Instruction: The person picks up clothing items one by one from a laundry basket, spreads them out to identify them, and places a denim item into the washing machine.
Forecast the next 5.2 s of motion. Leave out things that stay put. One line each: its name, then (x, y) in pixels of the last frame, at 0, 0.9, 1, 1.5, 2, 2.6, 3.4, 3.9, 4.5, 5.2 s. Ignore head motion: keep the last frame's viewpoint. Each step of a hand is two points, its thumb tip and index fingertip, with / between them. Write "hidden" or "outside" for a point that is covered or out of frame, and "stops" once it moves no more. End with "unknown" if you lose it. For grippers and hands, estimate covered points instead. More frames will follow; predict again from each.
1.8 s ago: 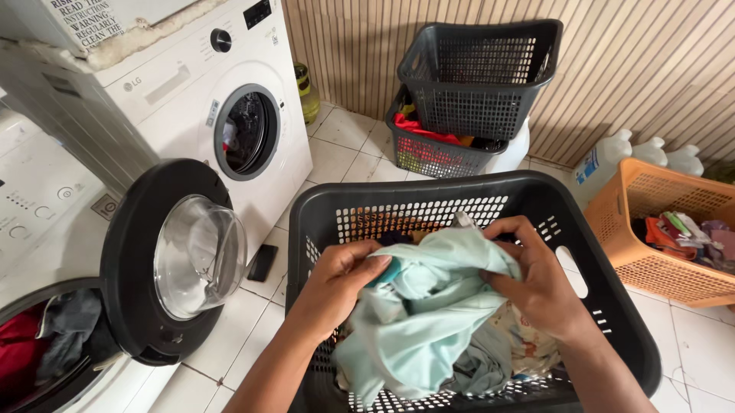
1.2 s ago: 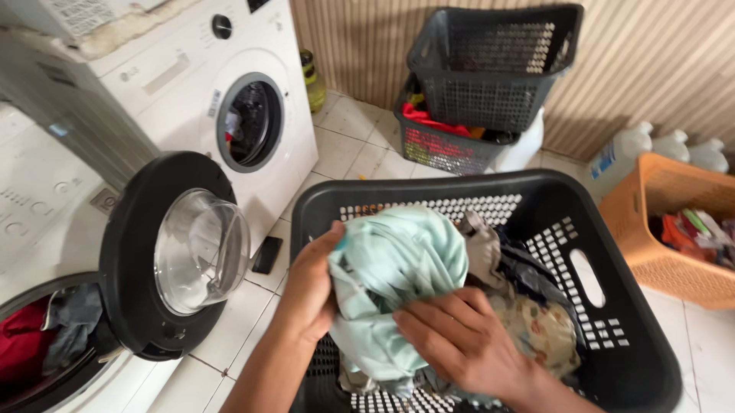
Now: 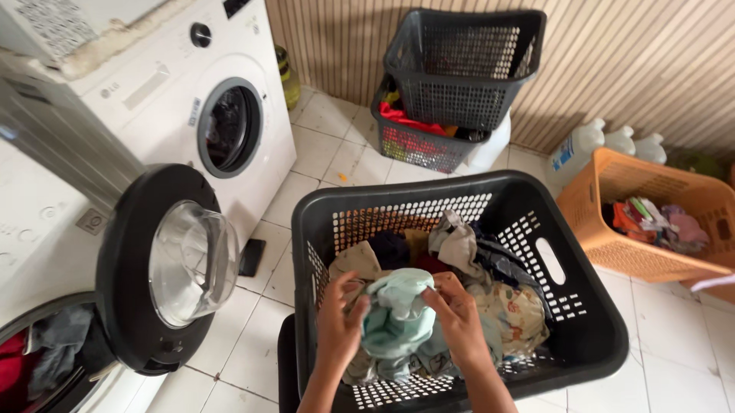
mint green shirt: (397, 312) (398, 312) (404, 312) (446, 310) (463, 304) (463, 318) (432, 313) (488, 292) (463, 299) (450, 297)
left hand: (368, 294)/(354, 273) (386, 323)/(375, 306) (401, 322)/(386, 303) (417, 276)/(423, 292) (480, 316)/(466, 274) (467, 293)/(459, 297) (424, 289)/(423, 277) (466, 299)/(446, 290) (459, 276)/(444, 266) (431, 267)/(437, 277)
right hand: (426, 290)/(419, 288) (416, 316)/(424, 304) (421, 314)/(429, 302) (472, 294)/(484, 277) (498, 297)/(491, 308) (485, 274)/(487, 263) (454, 315)/(462, 276) (544, 266)/(520, 265) (498, 290)/(482, 281) (460, 304)/(456, 298)

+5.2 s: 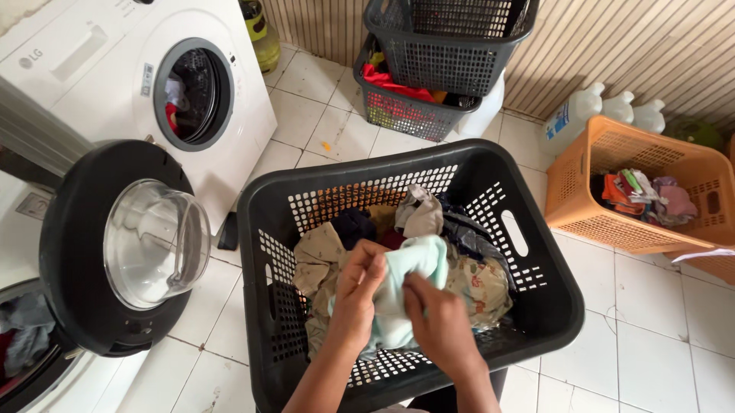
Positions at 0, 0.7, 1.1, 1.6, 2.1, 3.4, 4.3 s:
mint green shirt: (402, 287) (381, 290) (438, 288) (399, 291) (423, 298) (369, 267) (442, 291)
left hand: (380, 258)/(388, 267) (330, 256)/(329, 245) (361, 255)/(353, 263) (406, 298)/(386, 233) (371, 268)/(379, 255) (357, 264)/(382, 239) (394, 277)/(387, 265)
right hand: (413, 293)/(411, 286) (502, 272)/(508, 267) (558, 235)/(587, 239) (430, 264)/(434, 263) (453, 292)/(514, 218) (405, 307)/(405, 258) (517, 256)/(483, 245)

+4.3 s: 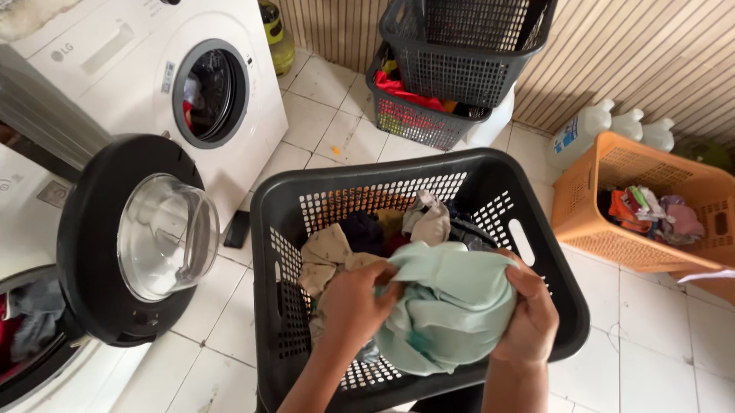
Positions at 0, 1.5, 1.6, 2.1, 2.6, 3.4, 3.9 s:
mint green shirt: (446, 304) (441, 314) (427, 313) (430, 305) (424, 308) (538, 313) (407, 311)
left hand: (399, 289)/(392, 276) (411, 292)/(408, 296) (400, 279)/(401, 292) (419, 315)/(409, 287) (408, 295)/(418, 298) (410, 281)/(392, 273) (408, 275)/(420, 258)
right hand: (521, 272)/(488, 261) (490, 266)/(477, 275) (458, 277)/(457, 280) (477, 295)/(465, 296) (486, 304)/(482, 292) (700, 332)/(667, 282) (438, 320)/(459, 270)

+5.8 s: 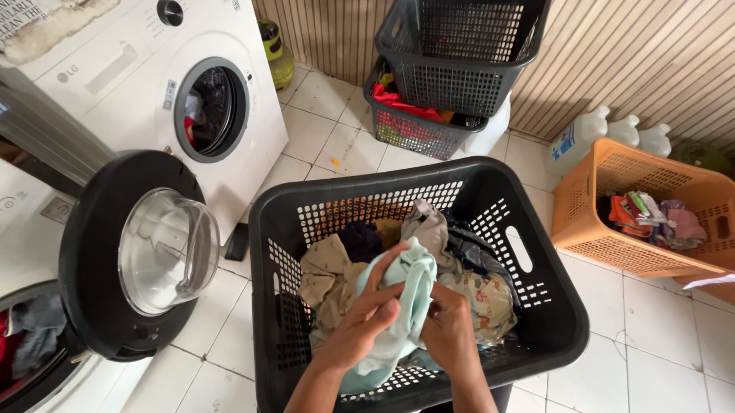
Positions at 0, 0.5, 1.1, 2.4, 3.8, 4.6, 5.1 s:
mint green shirt: (402, 307) (402, 301) (432, 287) (421, 284) (405, 290) (437, 291) (424, 301)
left hand: (395, 304)/(421, 289) (365, 300)/(352, 244) (445, 322)/(417, 287) (384, 281)/(391, 274) (376, 287)/(376, 257) (428, 301)/(411, 271) (355, 270)/(378, 266)
right hand: (411, 305)/(406, 292) (529, 287)/(548, 283) (508, 267)/(534, 252) (469, 263)/(468, 248) (460, 307)/(448, 298) (468, 281)/(468, 284) (506, 258)/(506, 259)

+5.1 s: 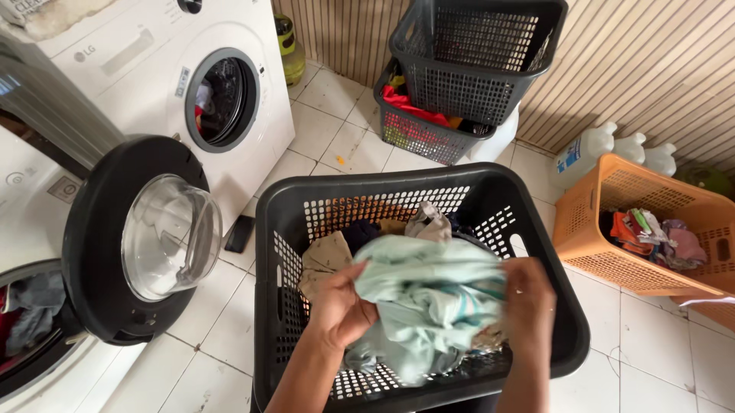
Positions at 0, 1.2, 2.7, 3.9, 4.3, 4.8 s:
mint green shirt: (427, 301) (393, 287) (386, 323) (423, 269) (450, 263) (507, 262)
left hand: (360, 265)/(383, 263) (356, 255)/(375, 246) (406, 255)/(404, 268) (357, 268)/(351, 243) (423, 318)/(385, 266) (435, 345)/(413, 244)
right hand: (512, 263)/(511, 265) (396, 313)/(420, 300) (416, 317)/(439, 277) (486, 256)/(505, 231) (497, 244)/(502, 233) (598, 225)/(574, 199)

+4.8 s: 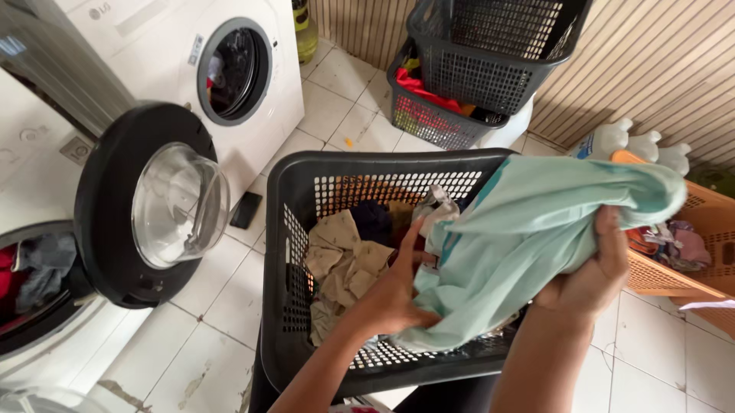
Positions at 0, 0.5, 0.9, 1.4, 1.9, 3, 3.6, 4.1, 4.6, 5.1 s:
mint green shirt: (517, 243) (466, 244) (379, 269) (397, 244) (440, 264) (409, 273) (431, 272) (373, 283) (415, 253) (297, 255)
left hand: (438, 323)/(421, 223) (426, 275)/(414, 249) (364, 228)/(360, 229) (411, 276)/(393, 216) (323, 235)/(325, 221) (396, 267)/(380, 225) (418, 271)/(424, 243) (344, 251)/(336, 254) (307, 256)/(249, 200) (300, 289)/(282, 250)
right hand: (614, 207)/(590, 182) (525, 210)/(586, 200) (399, 298)/(402, 290) (423, 254)/(420, 251) (585, 235)/(571, 248) (481, 248)/(463, 261) (469, 248)/(460, 240) (409, 331)/(397, 271) (465, 205)/(463, 177) (316, 240)/(314, 223)

